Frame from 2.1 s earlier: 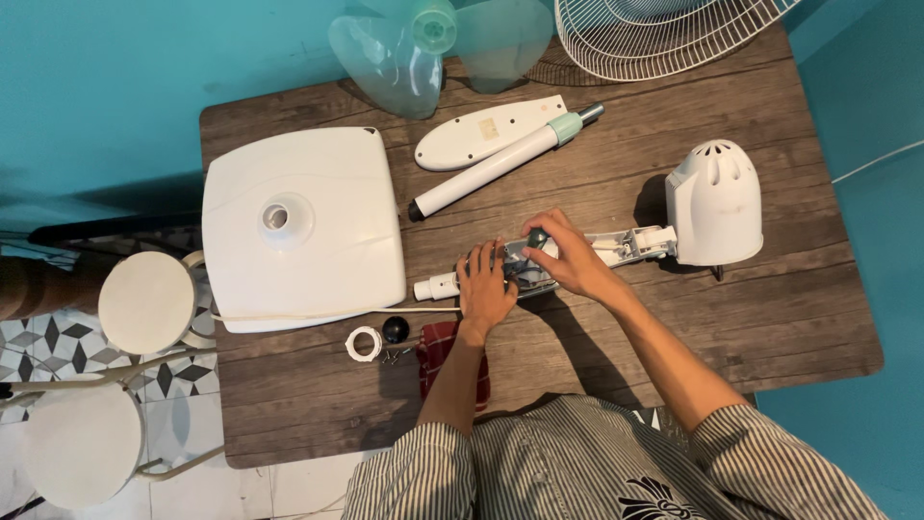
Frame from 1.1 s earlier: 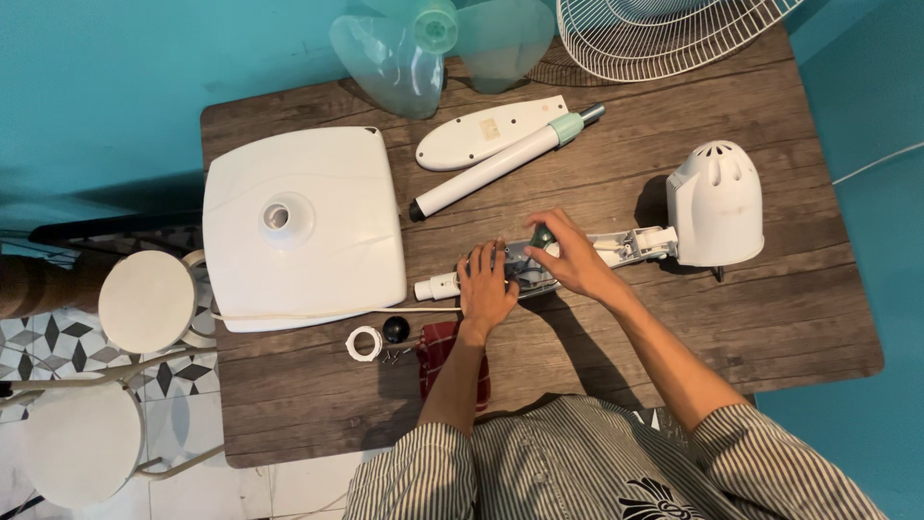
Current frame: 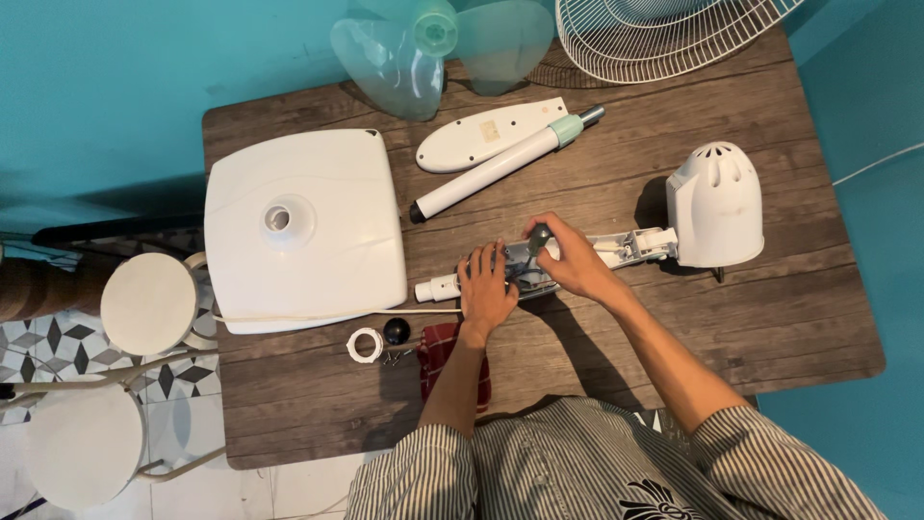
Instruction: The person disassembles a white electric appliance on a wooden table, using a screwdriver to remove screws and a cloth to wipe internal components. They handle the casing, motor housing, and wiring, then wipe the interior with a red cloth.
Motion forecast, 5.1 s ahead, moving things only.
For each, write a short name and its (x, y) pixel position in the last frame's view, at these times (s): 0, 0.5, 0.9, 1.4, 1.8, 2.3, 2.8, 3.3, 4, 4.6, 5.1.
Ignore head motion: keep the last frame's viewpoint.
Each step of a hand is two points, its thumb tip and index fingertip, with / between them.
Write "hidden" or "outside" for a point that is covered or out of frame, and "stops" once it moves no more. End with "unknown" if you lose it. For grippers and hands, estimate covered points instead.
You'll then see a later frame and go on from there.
green-handled screwdriver: (537, 240) (535, 239) (538, 242) (537, 239) (536, 241) (536, 238) (536, 236) (539, 236) (542, 235) (561, 229) (587, 226)
right hand: (539, 251)/(528, 230) (531, 253)/(525, 216) (535, 258)/(530, 233) (536, 252)/(526, 216) (527, 254)/(526, 232) (539, 249)/(527, 215) (537, 247)/(524, 210) (541, 245)/(529, 213) (544, 244)/(533, 213) (569, 235)/(567, 198) (602, 227)/(613, 193)

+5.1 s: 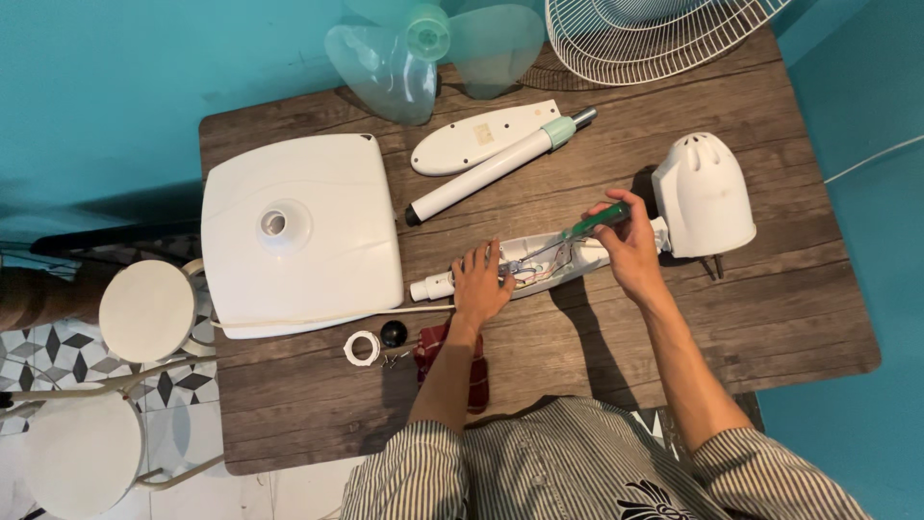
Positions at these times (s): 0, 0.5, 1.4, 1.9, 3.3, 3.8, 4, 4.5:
green-handled screwdriver: (582, 227) (597, 224) (604, 237) (592, 260) (524, 297) (515, 304) (518, 302) (548, 296)
small metal screw: hidden hidden hidden (497, 273) (382, 371) (383, 372) (380, 376) hidden
left hand: (511, 278)/(495, 240) (509, 267)/(496, 239) (495, 261)/(493, 242) (504, 288)/(500, 269) (383, 380)/(383, 376) (383, 384)/(384, 375) (378, 384)/(378, 376) (410, 337)/(408, 326)
right hand: (596, 228)/(607, 195) (620, 226)/(638, 195) (638, 236)/(654, 211) (631, 259)/(641, 235) (556, 294)/(564, 266) (547, 300)/(557, 273) (550, 299)/(560, 273) (585, 298)/(589, 289)

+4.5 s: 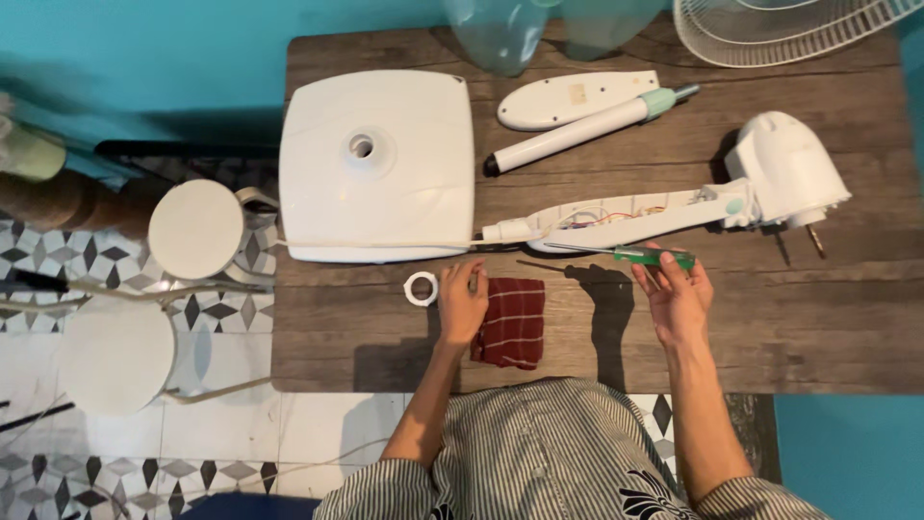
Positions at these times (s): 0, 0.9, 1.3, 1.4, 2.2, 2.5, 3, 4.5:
green-handled screwdriver: (625, 254) (682, 242) (679, 238) (679, 239) (673, 239) (670, 237) (635, 209) (580, 204)
white fan body with motor housing: (696, 209) (692, 210) (697, 212) (697, 213) (702, 229) stops
left hand: (482, 273)/(482, 262) (574, 257)/(536, 201) (575, 263)/(553, 198) (575, 263)/(555, 198) (567, 270)/(556, 230) (564, 268)/(559, 233) (559, 271)/(566, 243) (548, 273)/(566, 244)
right hand: (666, 258)/(670, 252) (729, 246)/(729, 244) (726, 241)/(725, 241) (726, 241)/(725, 240) (718, 241)/(717, 237) (715, 236)/(713, 233) (637, 211)/(646, 194) (565, 214)/(578, 197)

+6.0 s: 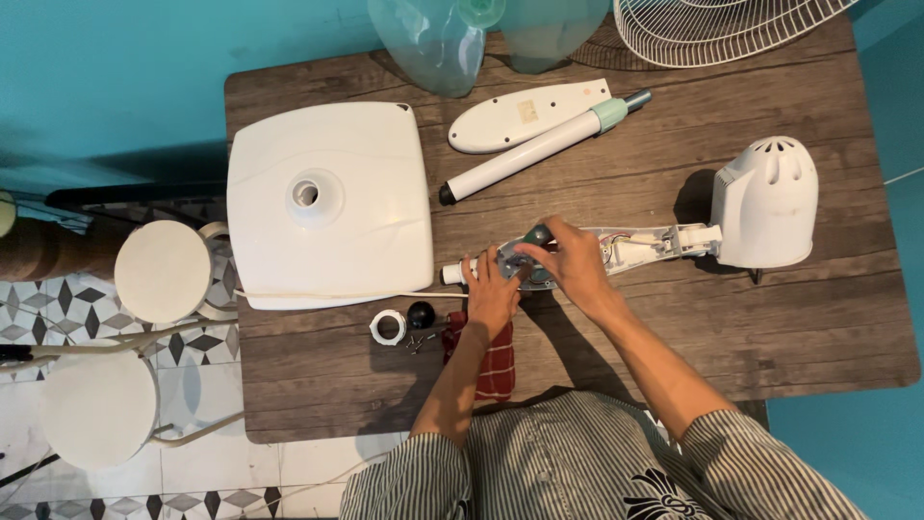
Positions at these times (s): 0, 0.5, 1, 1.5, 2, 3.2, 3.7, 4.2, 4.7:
green-handled screwdriver: (536, 238) (525, 242) (512, 246) (511, 248) (513, 247) (515, 238) (513, 241) (515, 238) (509, 243)
right hand: (518, 250)/(539, 233) (507, 250)/(537, 242) (495, 254)/(523, 242) (496, 259)/(519, 247) (508, 258)/(521, 243) (509, 256)/(500, 223) (505, 262)/(509, 234) (505, 257)/(505, 230) (515, 256)/(503, 233)

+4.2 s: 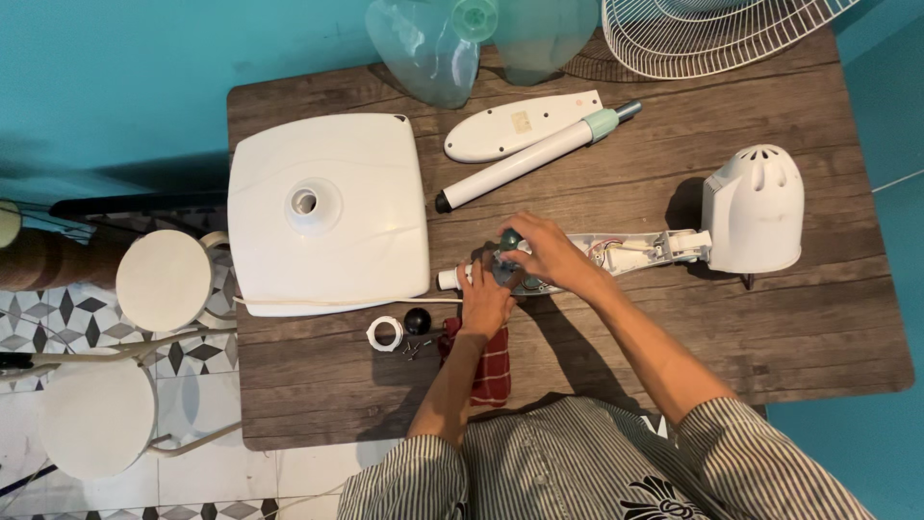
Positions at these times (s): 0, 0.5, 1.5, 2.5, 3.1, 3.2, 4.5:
right hand: (500, 260)/(500, 234) (511, 260)/(499, 237) (503, 257)/(483, 226) (506, 256)/(492, 226) (498, 257)/(493, 220) (503, 253)/(494, 222) (504, 257)/(495, 233)

